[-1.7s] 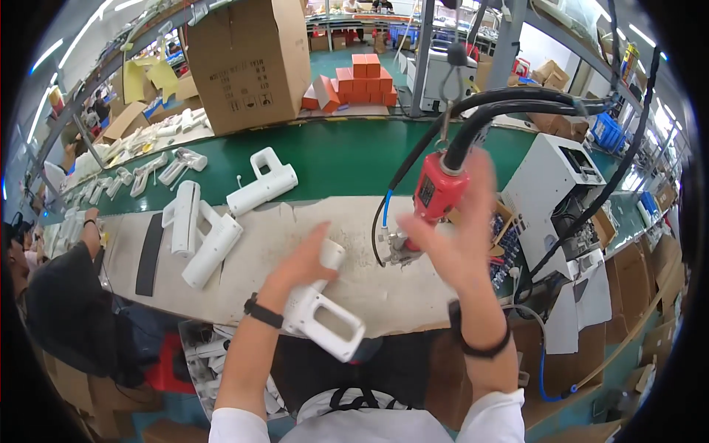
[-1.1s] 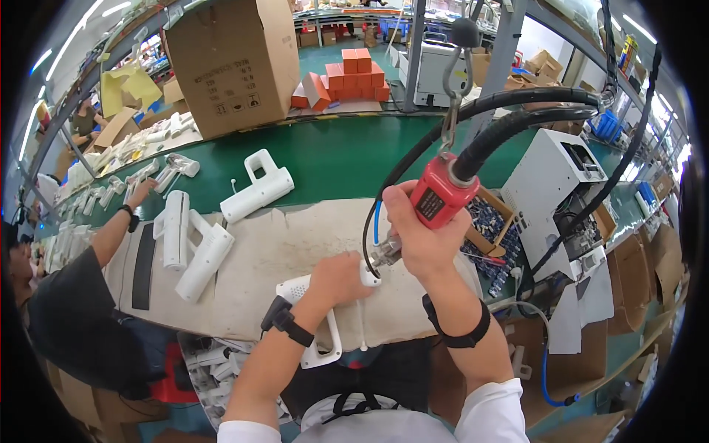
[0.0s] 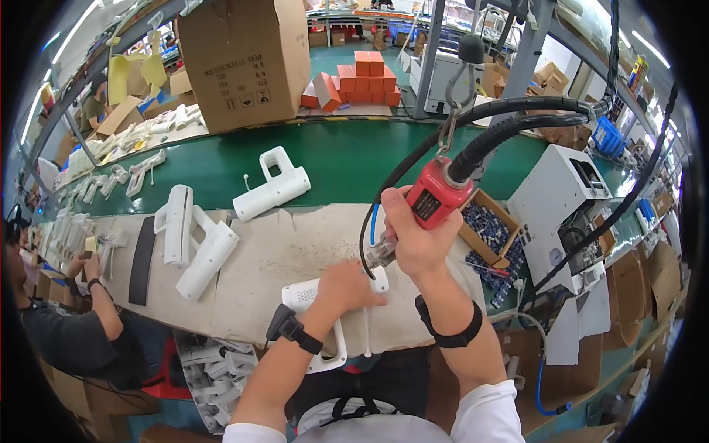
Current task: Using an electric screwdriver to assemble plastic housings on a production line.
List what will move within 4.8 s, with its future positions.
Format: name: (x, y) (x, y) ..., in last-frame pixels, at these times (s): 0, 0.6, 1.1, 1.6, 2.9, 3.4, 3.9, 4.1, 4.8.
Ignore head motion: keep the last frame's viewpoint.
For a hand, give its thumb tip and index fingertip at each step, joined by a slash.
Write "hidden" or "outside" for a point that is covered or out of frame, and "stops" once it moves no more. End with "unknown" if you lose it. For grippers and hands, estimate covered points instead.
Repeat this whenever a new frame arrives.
red electric screwdriver: (432, 199) (470, 216) (425, 226) (398, 193) (439, 193) (387, 178) (360, 197) (422, 187) (427, 199)
white plastic housing with handle: (330, 299) (330, 300) (334, 300) (347, 301) (366, 287) (373, 284) stops
left hand: (384, 304)/(366, 277) (383, 300)/(365, 274) (352, 311)/(337, 268) (357, 319)/(341, 279) (355, 314)/(322, 269) (360, 314)/(329, 269) (361, 310)/(331, 273) (360, 307)/(328, 264) (363, 309)/(328, 262)
right hand: (387, 194)/(396, 197) (413, 210)/(424, 213) (384, 227)/(396, 227) (332, 201)/(345, 204) (363, 203)/(378, 201) (312, 184)/(326, 191) (304, 197)/(319, 204) (318, 203)/(337, 203) (323, 220)/(341, 217)

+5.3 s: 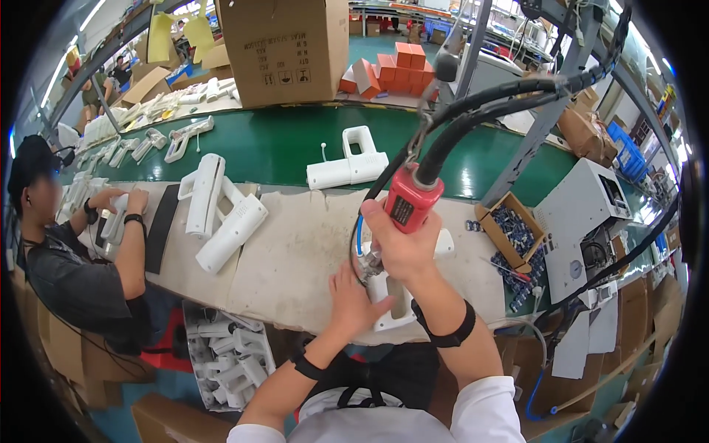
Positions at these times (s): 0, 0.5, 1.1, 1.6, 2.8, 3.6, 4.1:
red electric screwdriver: (408, 204) (489, 205) (446, 210) (407, 224) (377, 226) (503, 188) (575, 229)
white plastic housing with handle: (401, 266) (387, 228) (376, 229) (367, 229) (506, 416) hidden hidden
white plastic housing with handle: (348, 166) (348, 166) (348, 166) (348, 166) (376, 171) (382, 227) (381, 266)
left hand: (391, 303)/(359, 255) (378, 262)/(347, 222) (378, 259)/(348, 222) (377, 246)/(358, 218) (342, 193)/(339, 166) (403, 279)/(396, 250) (433, 302)/(430, 265)
right hand: (364, 206)/(377, 210) (452, 200)/(461, 205) (398, 223)/(415, 218) (367, 230)/(380, 223) (522, 441)/(514, 431) (486, 189)/(496, 172) (575, 226)/(573, 216)

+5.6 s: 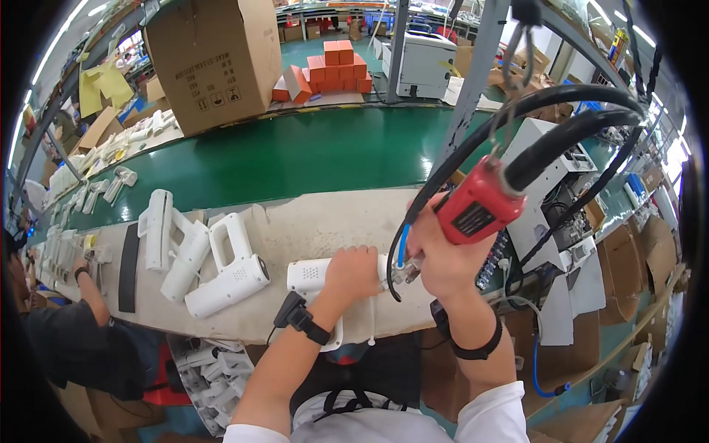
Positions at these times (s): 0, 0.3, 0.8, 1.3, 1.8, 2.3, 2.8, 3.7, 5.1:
red electric screwdriver: (474, 208) (429, 220) (414, 169) (373, 185) (405, 195) (421, 163) (370, 169) (361, 192) (410, 197)
white plastic housing with handle: (335, 282) (333, 283) (342, 282) (345, 283) (353, 272) (363, 269) (367, 272) (364, 255) (351, 224)
left hand: (382, 284)/(370, 264) (380, 300)/(371, 258) (350, 305)/(327, 264) (353, 301)/(330, 263) (359, 288)/(338, 252) (353, 289)/(324, 250) (356, 289)/(332, 258) (360, 286)/(326, 247) (348, 256)/(314, 222)
right hand: (420, 205)/(426, 201) (389, 219)/(395, 223) (339, 177)/(346, 179) (314, 188)/(319, 195) (351, 205)/(354, 205) (329, 172)/(335, 169) (306, 176)/(310, 178) (300, 204)/(303, 203) (363, 206)/(367, 212)

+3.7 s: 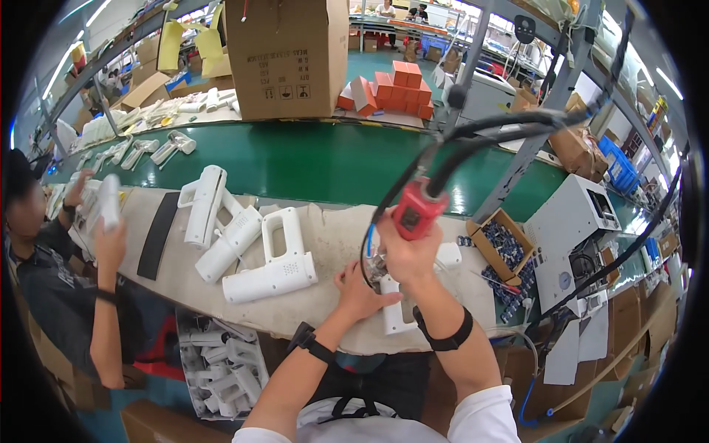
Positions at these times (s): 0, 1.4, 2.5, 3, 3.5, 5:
red electric screwdriver: (415, 213) (459, 226) (511, 188) (446, 201) (446, 201) (509, 228)
white plastic housing with handle: (407, 271) (400, 241) (396, 240) (352, 342) (459, 408) hidden
white plastic housing with handle: hidden (256, 240) (256, 240) (256, 240) (256, 240) (349, 322)
left hand: (397, 300)/(371, 257) (392, 270)/(366, 231) (384, 268)/(365, 232) (301, 368)/(289, 314) (347, 348)/(343, 303) (315, 304)/(341, 301)
right hand: (385, 213)/(388, 213) (437, 226)/(438, 233) (464, 197)/(468, 189) (397, 370)/(407, 340) (495, 423)/(481, 416) (510, 229)/(524, 209)

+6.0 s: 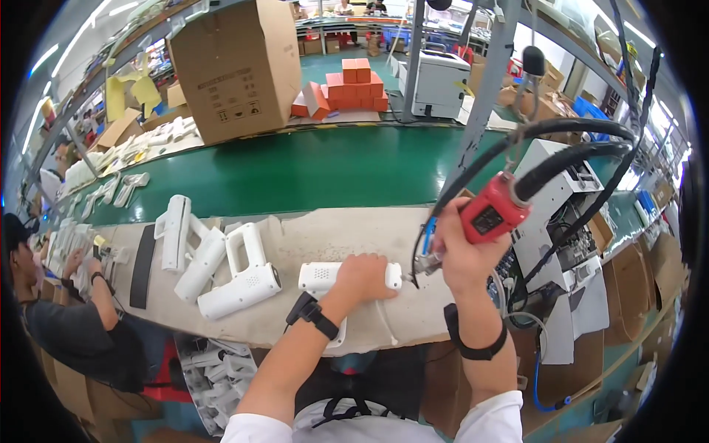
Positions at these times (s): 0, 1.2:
red electric screwdriver: (487, 215) (461, 197)
left hand: (394, 293)/(378, 272) (389, 274)/(394, 261)
right hand: (446, 205)/(454, 203) (409, 196)/(412, 196)

